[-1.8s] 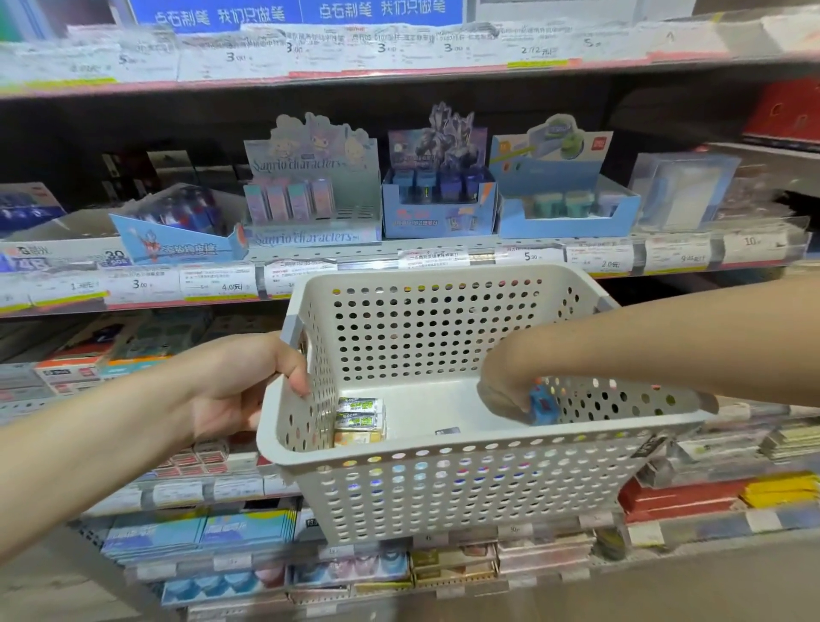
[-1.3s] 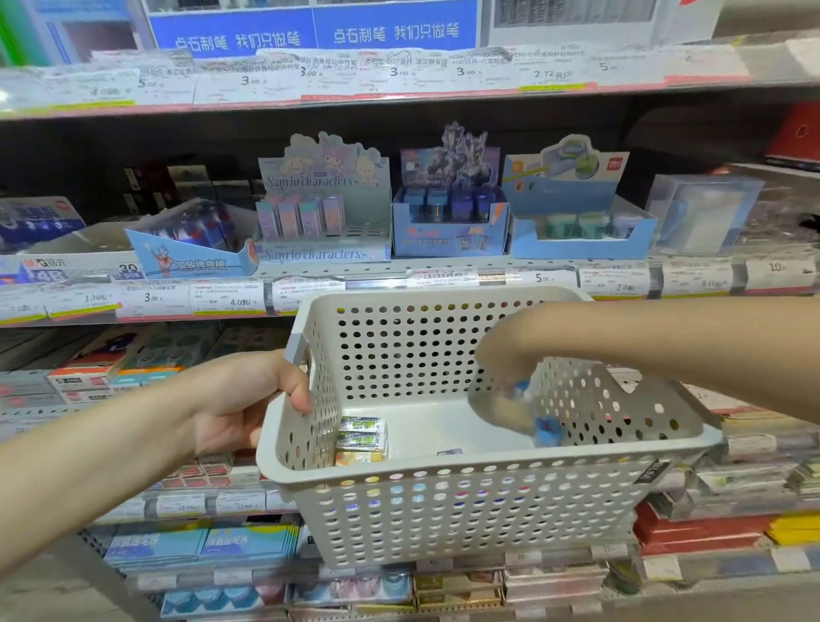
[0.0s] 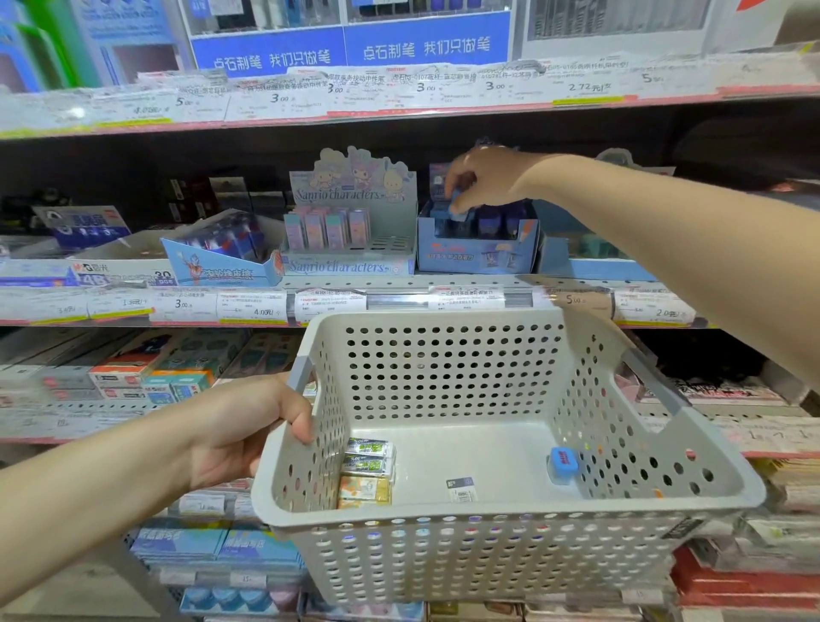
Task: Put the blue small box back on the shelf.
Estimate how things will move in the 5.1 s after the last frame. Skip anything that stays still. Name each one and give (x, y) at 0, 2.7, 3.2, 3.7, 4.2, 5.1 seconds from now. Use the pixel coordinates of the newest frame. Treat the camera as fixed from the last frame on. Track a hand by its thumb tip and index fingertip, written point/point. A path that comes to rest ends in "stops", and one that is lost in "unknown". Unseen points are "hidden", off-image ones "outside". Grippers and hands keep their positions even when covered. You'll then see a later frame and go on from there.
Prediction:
small blue box: (443, 196) (461, 221) stops
small blue box: (562, 464) (560, 460) (540, 448) (526, 440) (491, 373) (439, 204)
left hand: (301, 453)/(344, 410) (308, 428)/(346, 414) (317, 428)/(351, 415) (316, 436)/(346, 409) (317, 433)/(360, 402) (325, 427)/(340, 417)
right hand: (448, 210)/(449, 204) (484, 318)/(503, 330) unknown

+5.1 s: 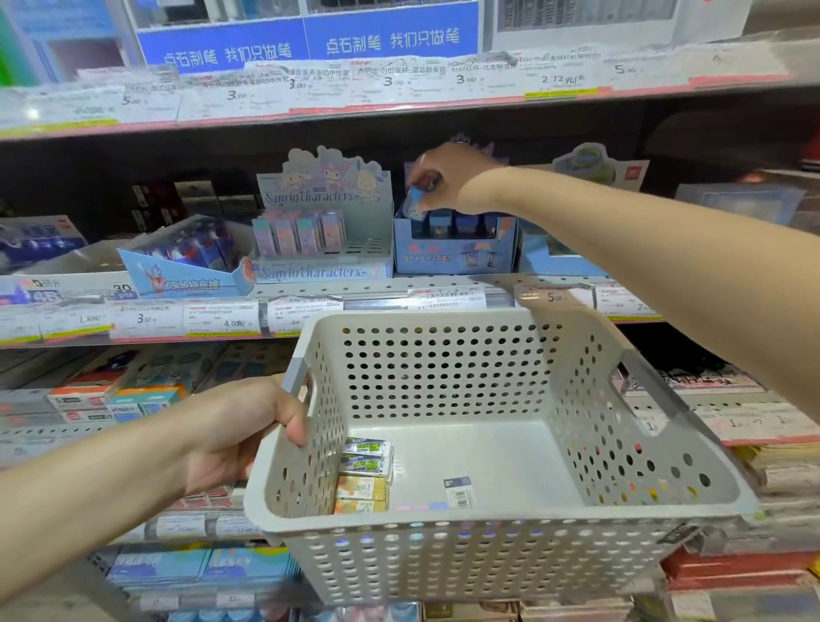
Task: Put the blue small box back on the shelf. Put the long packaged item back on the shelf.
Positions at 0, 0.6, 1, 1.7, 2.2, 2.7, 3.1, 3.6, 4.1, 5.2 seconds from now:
white perforated plastic basket: (477, 455) (480, 456) (477, 458) (476, 466) (496, 475) (506, 484) (466, 489) (348, 498) (289, 497) (313, 459)
small blue box: (415, 204) (407, 218) (414, 224) stops
long pink-capped pastel eraser pack: hidden hidden hidden (394, 533) (419, 553) (420, 559) (378, 555) (294, 515) (299, 287) (333, 229)
long pink-capped pastel eraser pack: hidden hidden hidden (411, 532) (437, 551) hidden hidden hidden hidden (243, 517)
long purple-capped pastel eraser pack: hidden hidden hidden (430, 530) (456, 551) hidden hidden hidden hidden (260, 516)
left hand: (301, 447)/(319, 431) (300, 466)/(336, 420) (296, 468)/(338, 418) (284, 483)/(322, 434) (307, 505)/(338, 461) (312, 526)/(335, 462) (264, 533)/(299, 477) (129, 518)/(210, 462) (76, 497)/(168, 458) (117, 459)/(175, 447)
right hand: (418, 206)/(411, 186) (409, 221)/(404, 208) (420, 221)/(417, 225) (418, 252)/(402, 261) (432, 508)/(421, 507) (420, 549)/(416, 550) (388, 555)/(374, 543) (293, 493)/(287, 478) (293, 265)/(289, 262) (333, 213)/(327, 210)

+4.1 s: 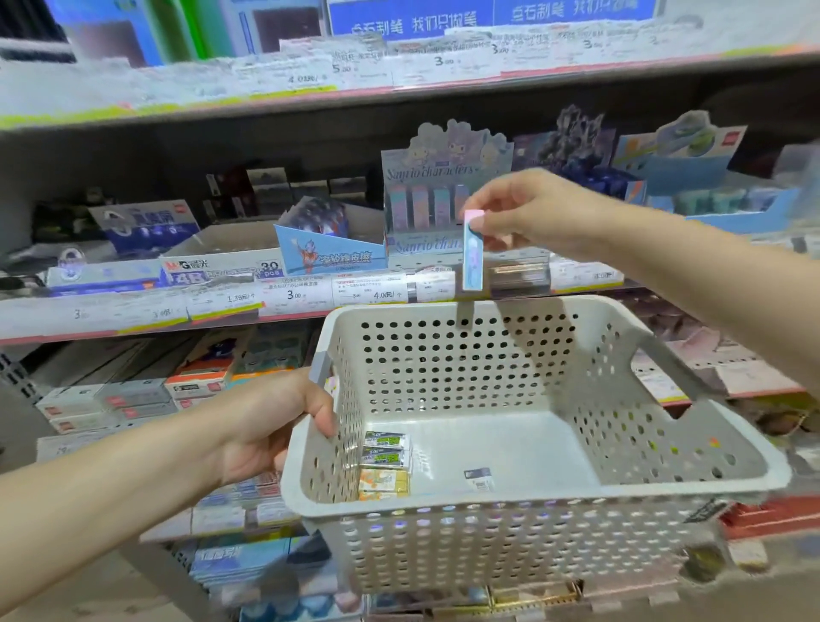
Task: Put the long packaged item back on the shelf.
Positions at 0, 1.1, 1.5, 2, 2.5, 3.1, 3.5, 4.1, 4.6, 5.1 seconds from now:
white perforated plastic basket: (506, 442) (514, 408) (522, 408) (525, 407) stops
long pink-capped pastel eraser pack: (473, 250) (463, 200) stops
long pink-capped pastel eraser pack: hidden (462, 462) (467, 462) (463, 469) (460, 474) (463, 445) (505, 206) (488, 182) (484, 183) (482, 195)
left hand: (331, 450)/(352, 422) (352, 415)/(359, 411) (352, 419)/(364, 412) (357, 415)/(377, 402) (356, 422)/(375, 390) (356, 425)/(387, 387) (361, 423)/(385, 387) (360, 419)/(385, 383) (369, 416)/(385, 380) (362, 422)/(384, 388)
right hand: (472, 228)/(463, 226) (467, 183)/(459, 181) (501, 197)/(458, 193) (452, 332)/(449, 346) (473, 462)/(483, 468) (456, 440)/(451, 427) (503, 190)/(487, 181) (492, 156)/(481, 155) (487, 163)/(474, 160) (491, 171)/(480, 177)

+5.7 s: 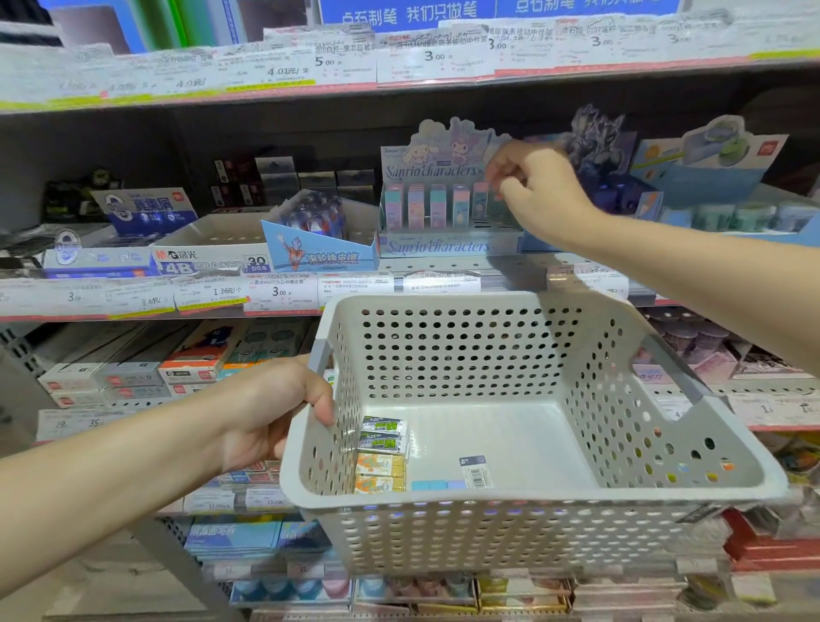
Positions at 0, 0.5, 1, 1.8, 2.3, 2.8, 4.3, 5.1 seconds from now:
long purple-capped pastel eraser pack: (456, 485) (459, 487) (457, 490) (475, 297) (488, 189) (482, 199) stops
long blue-capped purple eraser pack: hidden hidden hidden (459, 484) (460, 483) (464, 481) (462, 491) (463, 388)
left hand: (324, 429)/(365, 382) (326, 439)/(361, 395) (324, 437)/(360, 400) (325, 437)/(368, 391) (336, 428)/(372, 387) (331, 435)/(372, 385) (336, 437)/(375, 394) (335, 438)/(375, 395)
right hand: (512, 182)/(485, 182) (456, 440)/(447, 459) (472, 477)/(480, 473) (477, 276)/(473, 272) (498, 172)/(487, 156) (495, 177)/(479, 172) (483, 476)/(477, 479) (455, 364)/(453, 360)

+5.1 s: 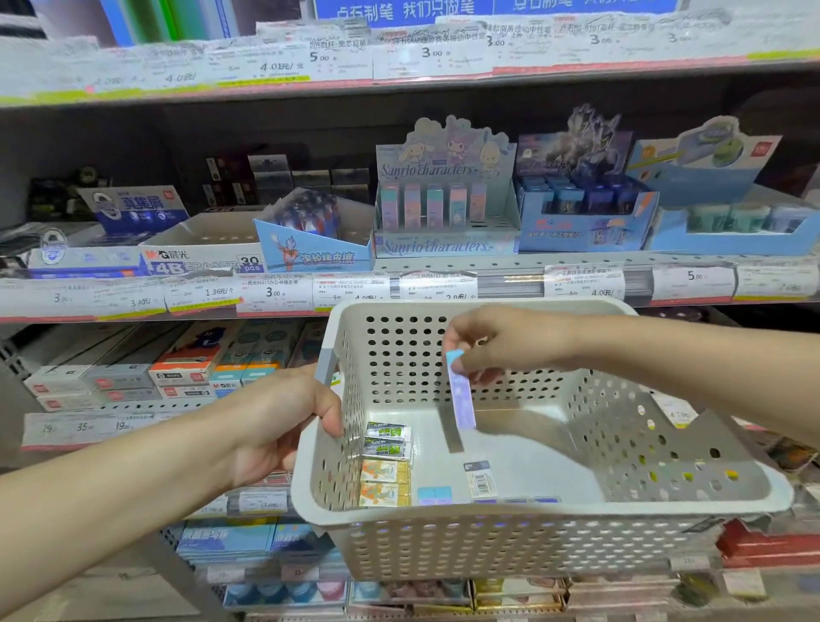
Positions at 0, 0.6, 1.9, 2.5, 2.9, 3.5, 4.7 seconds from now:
long blue-capped purple eraser pack: (461, 389) (494, 180) (480, 204) (481, 204) (481, 204) (481, 204) hidden
long blue-capped purple eraser pack: (443, 495) (445, 491) (452, 494) (453, 497) (444, 499) (442, 497) (483, 193)
right hand: (452, 364)/(450, 360) (506, 156)/(493, 144) (525, 193)/(478, 179) (455, 415)/(468, 429) (462, 487)/(469, 492) (452, 502)/(444, 489) (488, 177)/(480, 158)

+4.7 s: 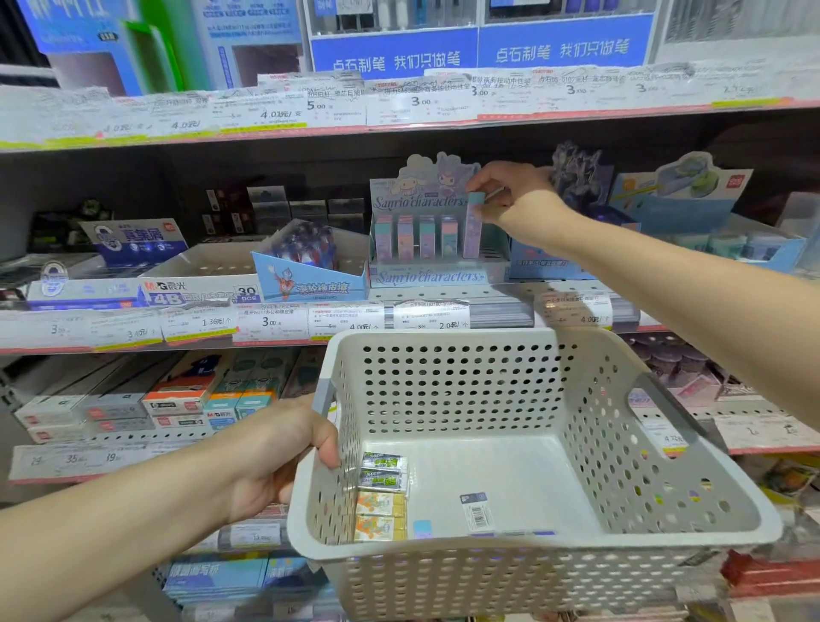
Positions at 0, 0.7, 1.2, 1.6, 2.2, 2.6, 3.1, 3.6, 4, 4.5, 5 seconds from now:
long blue-capped purple eraser pack: (423, 528) (423, 528) (422, 529) (423, 529) (422, 526) (424, 527) (425, 536) (425, 524) (476, 320) (505, 218) (496, 225)
right hand: (477, 210)/(469, 193) (524, 232)/(466, 208) (529, 232)/(464, 209) (529, 238)/(474, 216) (527, 237)/(462, 218) (467, 313)/(451, 326) (443, 528)/(453, 530) (426, 531)/(422, 510) (471, 301)/(456, 291) (518, 205)/(504, 187) (505, 208)/(491, 195)

